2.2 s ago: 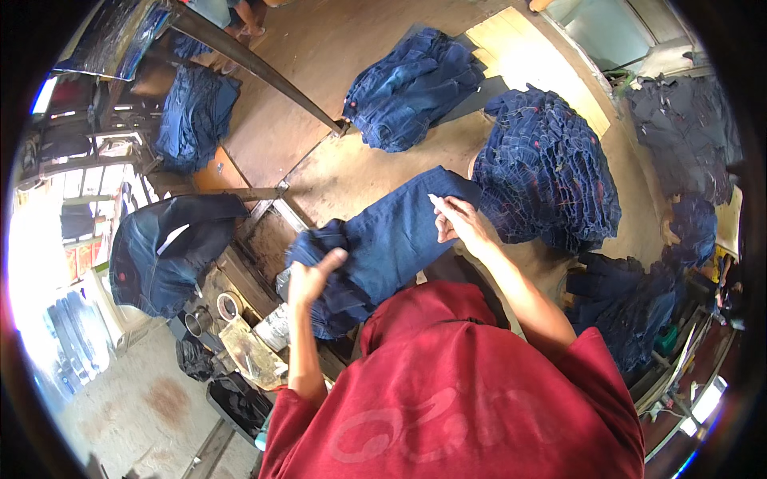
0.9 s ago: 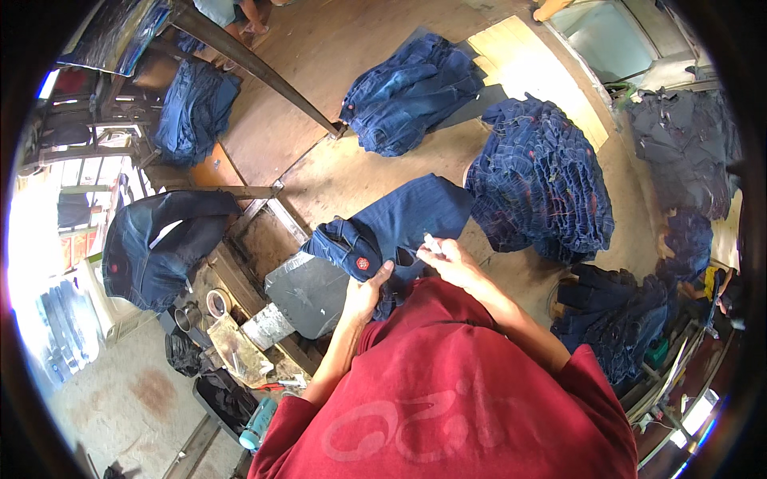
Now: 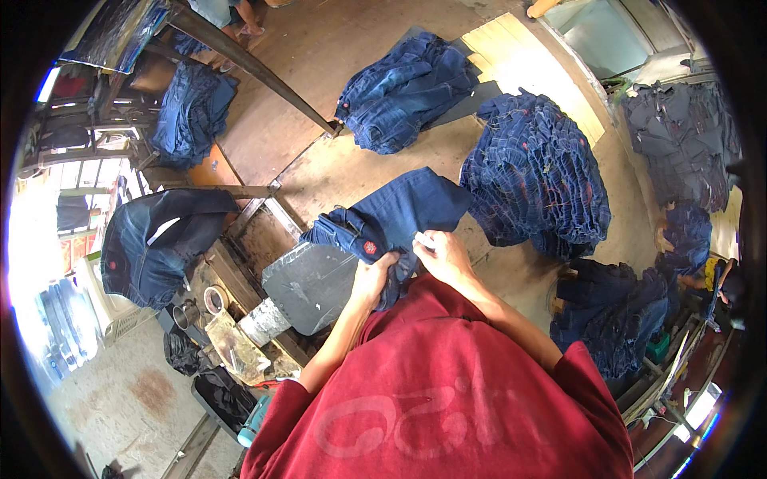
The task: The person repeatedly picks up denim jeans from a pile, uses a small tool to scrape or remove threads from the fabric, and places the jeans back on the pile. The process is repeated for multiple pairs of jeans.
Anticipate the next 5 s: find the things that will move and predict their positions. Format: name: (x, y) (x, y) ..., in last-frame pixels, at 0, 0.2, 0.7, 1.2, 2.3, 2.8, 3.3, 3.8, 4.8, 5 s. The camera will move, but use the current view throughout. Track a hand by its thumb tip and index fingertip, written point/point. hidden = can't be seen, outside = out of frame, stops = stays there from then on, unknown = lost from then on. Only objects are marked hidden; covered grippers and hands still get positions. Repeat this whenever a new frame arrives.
small white scraping tool: (423, 241) (421, 246) (426, 235) (399, 250) (500, 158) (484, 186) (455, 235) (418, 291) (347, 256) (343, 246)
blue jeans with red patch: (389, 223) (393, 220) (388, 224) (388, 225) (391, 222) (414, 149) (397, 209) (390, 241) (366, 242) (365, 235)
left hand: (396, 253)/(395, 246) (395, 251)/(394, 244) (394, 270)/(400, 260) (389, 278)/(395, 265) (373, 293)/(377, 284) (412, 175)/(425, 166) (370, 207)/(379, 203) (354, 321)/(357, 304) (366, 186)/(349, 193) (360, 181)/(349, 180)
right hand: (411, 245)/(419, 250) (411, 246)/(421, 251) (426, 241)/(433, 241) (411, 270)/(413, 257) (480, 152)/(495, 169) (455, 195)/(477, 195) (414, 251)/(420, 239) (393, 299)/(417, 293) (355, 265)/(348, 256) (350, 255)/(344, 246)

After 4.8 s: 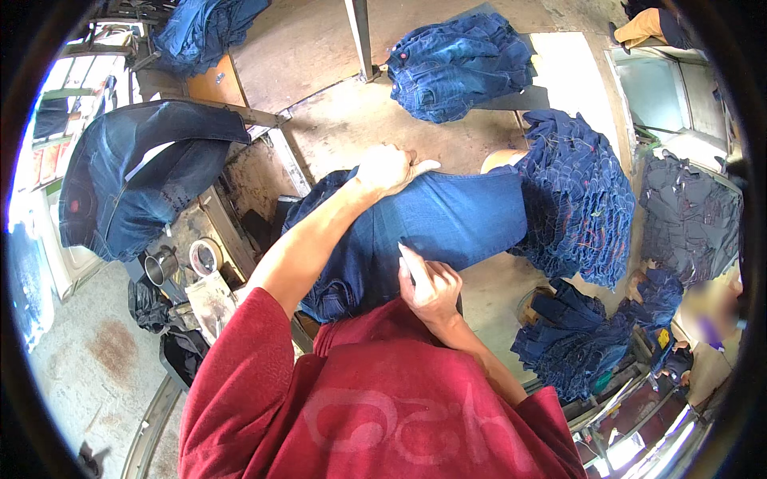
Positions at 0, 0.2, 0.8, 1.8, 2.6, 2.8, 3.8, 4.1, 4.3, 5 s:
small white scraping tool: (401, 247) (396, 231) (403, 240) (412, 255) (416, 257) (414, 252) (414, 254) (447, 251) (422, 249) (451, 257)
left hand: (435, 167)/(406, 164) (427, 156)/(412, 150) (423, 151)/(412, 146) (421, 152)/(411, 148) (422, 151)/(412, 147) (422, 151)/(412, 147) (423, 153)/(412, 149) (411, 171)/(397, 163) (386, 269)/(382, 263) (428, 273)/(423, 256)
right hand: (408, 259)/(404, 248) (402, 244)/(399, 233) (410, 250)/(406, 248) (417, 264)/(413, 255) (418, 267)/(415, 258) (418, 264)/(415, 256) (417, 266)/(414, 257) (431, 251)/(444, 241) (413, 245)/(423, 241) (438, 254)/(446, 254)

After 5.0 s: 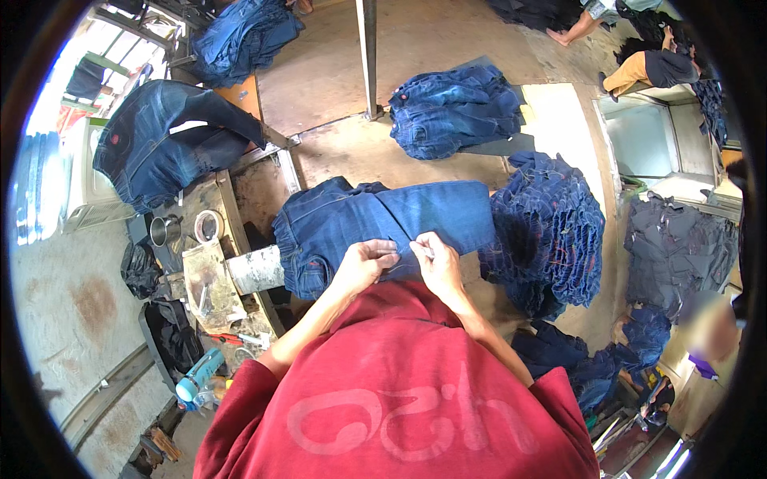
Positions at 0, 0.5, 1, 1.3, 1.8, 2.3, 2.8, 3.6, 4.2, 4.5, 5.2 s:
small white scraping tool: (423, 249) (423, 252) (422, 254) (420, 256) (422, 258) (418, 259) (407, 264) (529, 215) (556, 245) (606, 270) (626, 257)
blue jeans with red patch: (383, 224) (378, 221) (378, 221) (377, 220) (375, 223) (376, 222) (378, 223) (361, 236) (441, 164) (472, 86) (447, 108)
left hand: (401, 258)/(399, 248) (396, 256)/(394, 256) (373, 264)/(380, 271) (390, 263)/(392, 266) (389, 264)/(391, 265) (389, 267)/(387, 271) (370, 285)/(376, 240) (314, 256)/(277, 251) (521, 153)/(516, 141) (565, 59)/(565, 68) (432, 137)/(431, 132)
right hand: (411, 245)/(419, 247) (409, 248)/(416, 248) (407, 250)/(416, 249) (407, 253)/(415, 251) (407, 255)/(415, 254) (404, 256)/(412, 255) (407, 265)/(417, 265) (507, 205)/(517, 217) (546, 232)/(545, 236) (599, 261)/(603, 268) (622, 243)/(630, 253)

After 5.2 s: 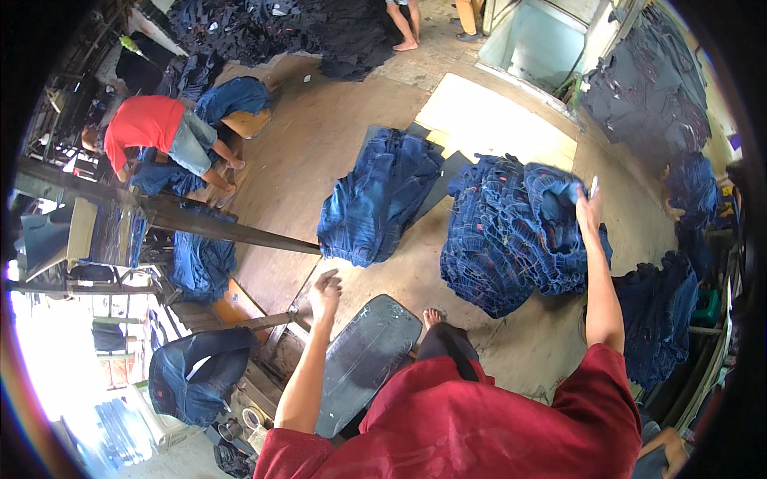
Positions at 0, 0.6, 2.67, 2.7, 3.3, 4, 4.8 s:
small white scraping tool: (593, 187) (430, 307) (346, 367) (348, 368) (357, 362) (355, 359) (479, 261)
blue jeans with red patch: (549, 210) (457, 245) (350, 366) stops
left hand: (336, 276)/(337, 269) (379, 257)/(403, 248) (168, 400)/(162, 394) (164, 398)/(158, 393) (161, 395)/(160, 391) (187, 398)/(194, 397) (339, 394)/(331, 386)
right hand: (576, 181)/(594, 176) (428, 320)/(431, 304) (338, 377)/(344, 375) (339, 377)/(345, 376) (348, 371)/(361, 371) (347, 370)/(354, 368) (474, 256)/(478, 270)

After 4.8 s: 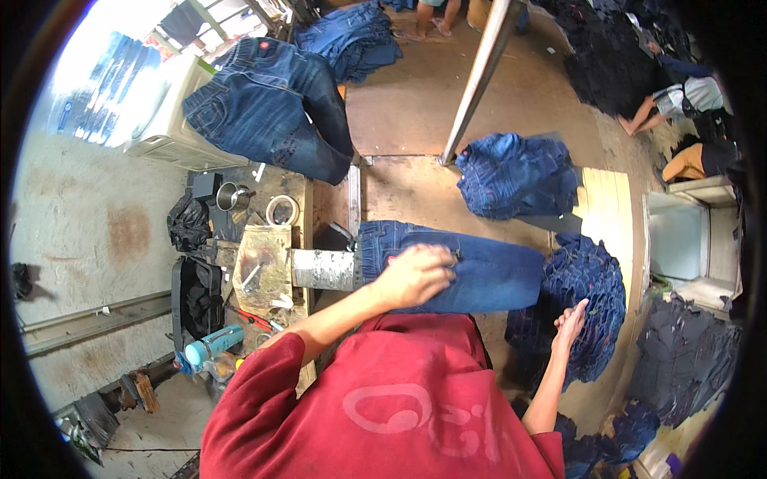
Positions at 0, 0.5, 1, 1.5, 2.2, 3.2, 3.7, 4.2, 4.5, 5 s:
small white scraping tool: (582, 305) (547, 291) (566, 267) (484, 268) (443, 254) (450, 253) (450, 256) (453, 255) (452, 260) (451, 261)
left hand: (446, 288)/(451, 275) (430, 305)/(434, 254) (431, 290)/(440, 260) (456, 250)/(447, 238) (444, 248)/(447, 241) stops
right hand: (586, 299)/(574, 309) (541, 278)/(533, 282) (554, 256)/(553, 268) (481, 276)/(492, 263) (442, 264)/(444, 262) (448, 259)/(450, 262) (448, 263)/(450, 263) (452, 260)/(452, 262) (450, 267)/(453, 265) (449, 270)/(451, 267)

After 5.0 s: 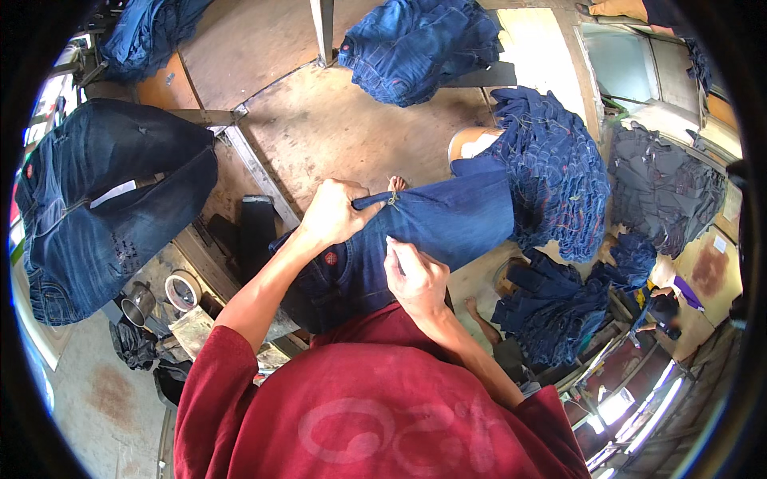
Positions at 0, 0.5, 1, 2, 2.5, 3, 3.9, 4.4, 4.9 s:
small white scraping tool: (389, 239) (391, 243) (393, 237) (486, 228) (558, 204) (564, 210) (578, 226) (459, 228) (448, 227)
blue jeans with red patch: (407, 232) (408, 234) (408, 230) (404, 244) (412, 215) (441, 230) (405, 240) (425, 235) (418, 230)
left hand: (374, 207)/(367, 199) (372, 207)/(366, 200) (377, 203)/(367, 202) (374, 213)/(362, 200) (476, 265)/(493, 225) (496, 232)/(511, 204) (377, 256)/(342, 218) (476, 175)/(433, 164) (473, 149)/(444, 155)
right hand: (392, 251)/(394, 249) (391, 250)/(393, 250) (394, 247)/(397, 250) (487, 239)/(483, 231) (550, 177)/(547, 179) (521, 236)/(534, 259) (575, 222)/(573, 222) (462, 240)/(462, 233) (449, 239)/(448, 228)

